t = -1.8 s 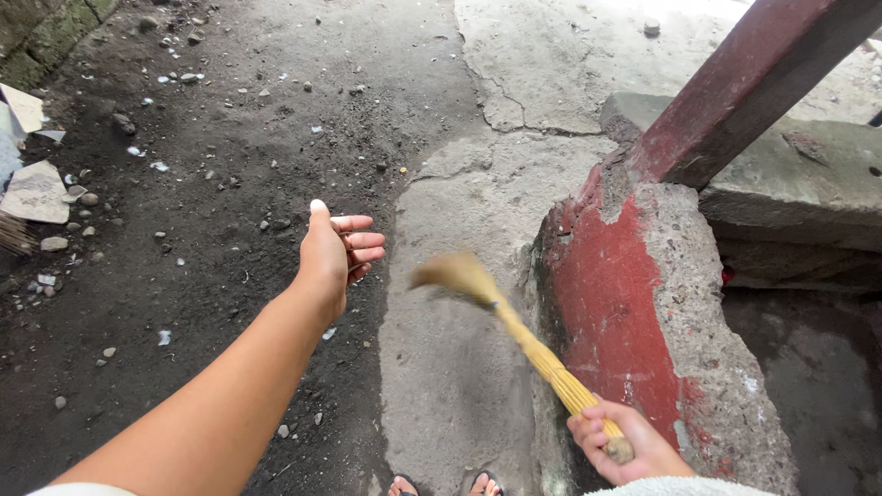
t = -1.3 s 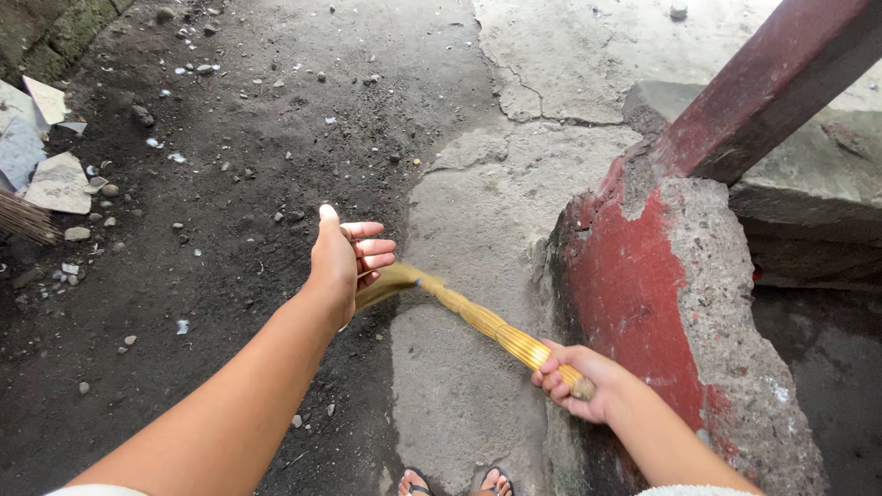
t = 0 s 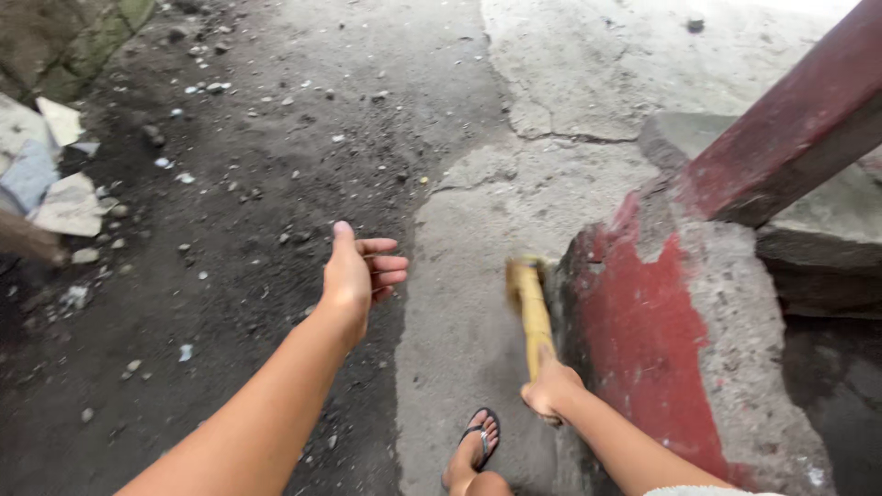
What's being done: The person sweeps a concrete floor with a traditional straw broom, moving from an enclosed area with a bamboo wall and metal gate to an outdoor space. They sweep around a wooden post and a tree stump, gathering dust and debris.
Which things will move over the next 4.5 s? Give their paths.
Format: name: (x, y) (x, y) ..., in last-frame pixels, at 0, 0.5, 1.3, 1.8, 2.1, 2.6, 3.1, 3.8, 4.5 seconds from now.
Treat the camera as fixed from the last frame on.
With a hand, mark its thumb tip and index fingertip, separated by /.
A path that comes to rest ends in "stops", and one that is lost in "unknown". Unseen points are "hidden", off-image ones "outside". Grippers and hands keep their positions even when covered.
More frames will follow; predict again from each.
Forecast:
yellow straw broom: (533, 317) (576, 294) (608, 235) (465, 178) (582, 179) (475, 179) (589, 144) (546, 142) (521, 146)
left hand: (341, 223)/(397, 244) (411, 172)/(459, 197) (405, 114)/(453, 146) (407, 75)/(447, 110) (422, 60)/(456, 94) (437, 58)/(468, 89) (460, 34)/(489, 65) (484, 9)/(511, 39) outside/(516, 29)
right hand: (546, 392)/(536, 339) (557, 392)/(564, 373) (561, 278)/(566, 271) (508, 238)/(516, 217) (539, 233)/(554, 222) (475, 209)/(480, 209) (545, 195)/(579, 182) (545, 187)/(557, 178) (538, 180)/(545, 175)

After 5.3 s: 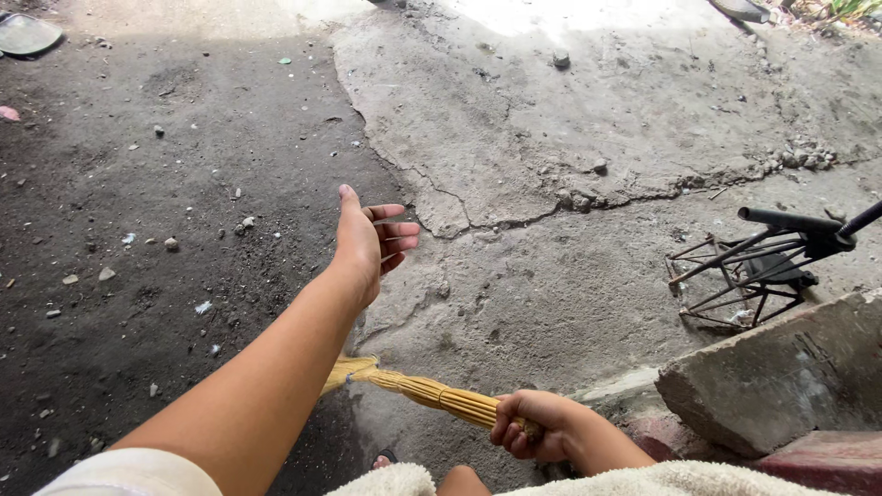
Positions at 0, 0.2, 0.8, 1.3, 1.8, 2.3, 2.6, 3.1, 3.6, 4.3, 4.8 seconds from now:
yellow straw broom: (407, 386) (443, 339) (533, 339) (513, 252) (587, 316) (516, 264) (655, 268) (567, 270) (615, 263) (682, 207) (559, 219)
left hand: (344, 190)/(402, 212) (342, 182)/(401, 204) (282, 256)/(341, 274) (352, 313)/(348, 330) (406, 322)/(422, 325) (446, 290)/(448, 310) (433, 284)/(445, 299) (466, 233)/(475, 244) (526, 211)/(535, 221) (532, 217)/(540, 226) (533, 200)/(540, 213)
right hand: (499, 427)/(482, 407) (520, 392)/(518, 390) (575, 396)/(580, 404) (549, 339)/(549, 338) (565, 353)/(571, 356) (576, 355)/(577, 319) (660, 282)/(663, 286) (644, 326)/(638, 328) (628, 300)/(626, 296) (665, 226)/(669, 230) (638, 269)/(617, 255)

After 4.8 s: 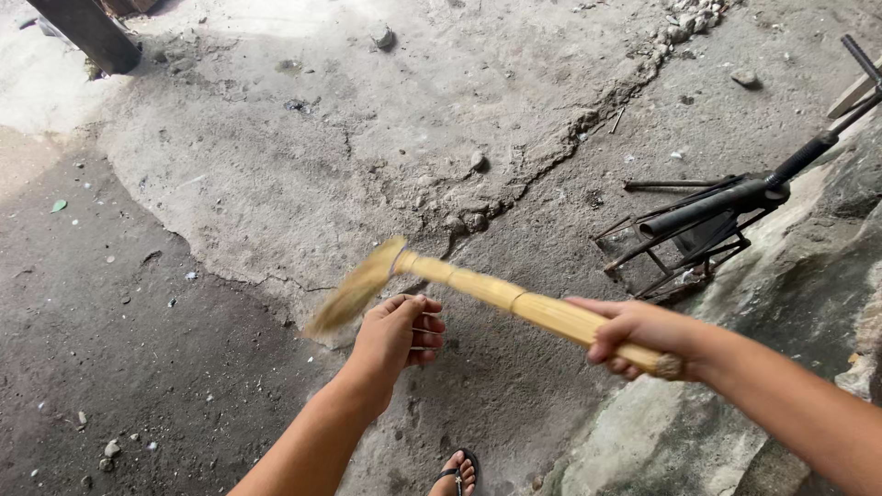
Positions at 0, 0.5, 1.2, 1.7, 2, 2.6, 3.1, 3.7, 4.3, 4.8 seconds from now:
yellow straw broom: (475, 285) (537, 272) (479, 268) (434, 333) (414, 336) (533, 262) (580, 167) (637, 122) (630, 229) (670, 190)
left hand: (419, 299)/(436, 313) (369, 283)/(424, 305) (371, 255)/(431, 279) (375, 237)/(432, 260) (377, 232)/(432, 256) (435, 174)/(485, 211) (495, 92)/(535, 141) (588, 45)/(613, 95) (733, 56)/(721, 116) (847, 146)/(799, 193)
right hand: (594, 352)/(569, 304) (537, 340)/(544, 336) (546, 358)/(531, 305) (486, 406)/(468, 367) (503, 401)/(492, 396) (582, 364)/(558, 366) (650, 255)/(581, 252) (606, 176)/(606, 191) (620, 291)/(602, 299) (593, 238)/(615, 250)

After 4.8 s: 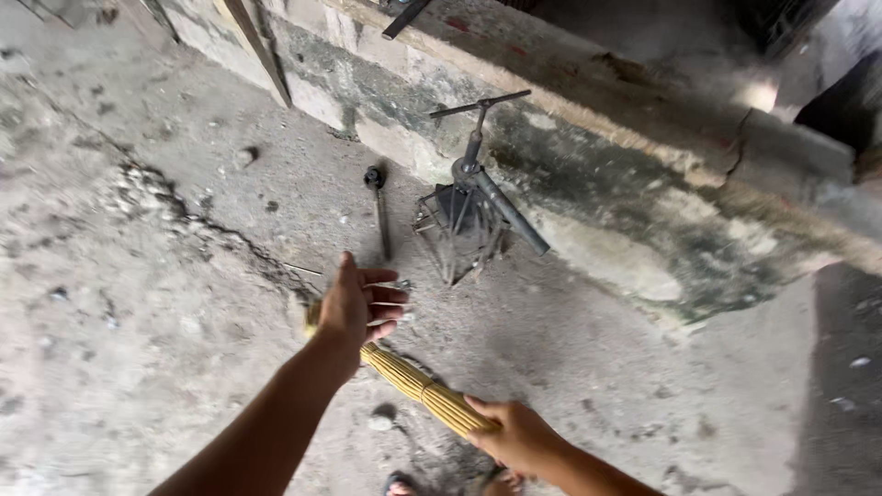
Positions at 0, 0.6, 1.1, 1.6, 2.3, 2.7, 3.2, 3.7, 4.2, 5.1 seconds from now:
yellow straw broom: (386, 365) (499, 386) (580, 406) (553, 314) (562, 403) outside outside outside outside outside
left hand: (348, 257)/(399, 279) (394, 247)/(430, 280) (442, 299)/(472, 337) (510, 317)/(529, 363) (601, 340)/(610, 388) (583, 386)/(591, 428) (660, 436)/(658, 487) (643, 430)/(640, 479) (688, 468)/outside (837, 490)/outside
right hand: (477, 441)/(470, 400) outside/(557, 453) (634, 487)/(631, 457) (592, 396)/(594, 367) outside/(609, 481) outside outside outside outside outside

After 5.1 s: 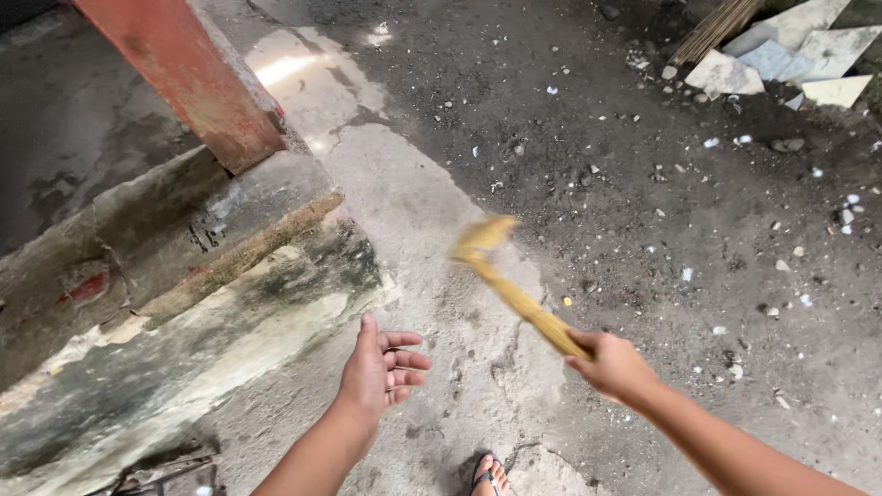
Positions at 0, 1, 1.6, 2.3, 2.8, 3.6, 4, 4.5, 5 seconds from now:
yellow straw broom: (513, 295) (609, 372) (662, 423) (545, 381) (579, 410) outside outside outside outside
left hand: (368, 316)/(418, 344) (415, 291)/(450, 328) (445, 263)/(478, 304) (454, 302)/(452, 322) (509, 329)/(485, 319) outside outside outside outside
right hand: (567, 364)/(567, 336) (643, 468)/(662, 447) (699, 489)/(695, 477) outside outside outside outside outside outside

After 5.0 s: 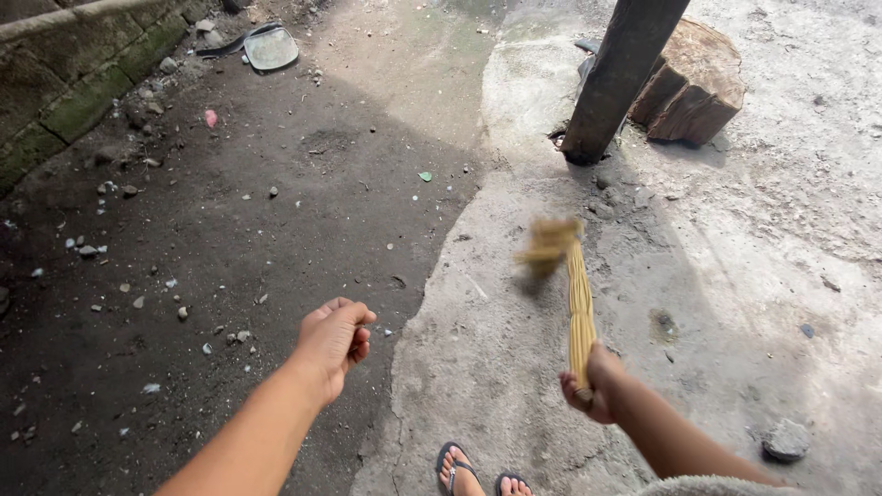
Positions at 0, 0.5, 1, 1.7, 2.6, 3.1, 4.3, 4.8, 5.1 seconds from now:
yellow straw broom: (575, 289) (480, 318) (636, 272) (680, 263) (638, 239) (784, 223) (641, 218) (778, 200) (601, 217)
left hand: (374, 317)/(358, 317) (403, 289)/(388, 287) (423, 286)/(410, 285) (528, 253)/(518, 254) (482, 159)/(484, 189) (532, 91)/(534, 126) (609, 97)/(613, 116) (605, 102)/(611, 118) (604, 103)/(609, 119)
right hand: (601, 343)/(566, 374) (564, 381)/(551, 422) (667, 305)/(644, 329) (698, 319)/(668, 320) (664, 280)/(640, 291) (806, 287)/(771, 283) (664, 266)/(649, 274) (798, 255)/(775, 258) (634, 258)/(626, 274)

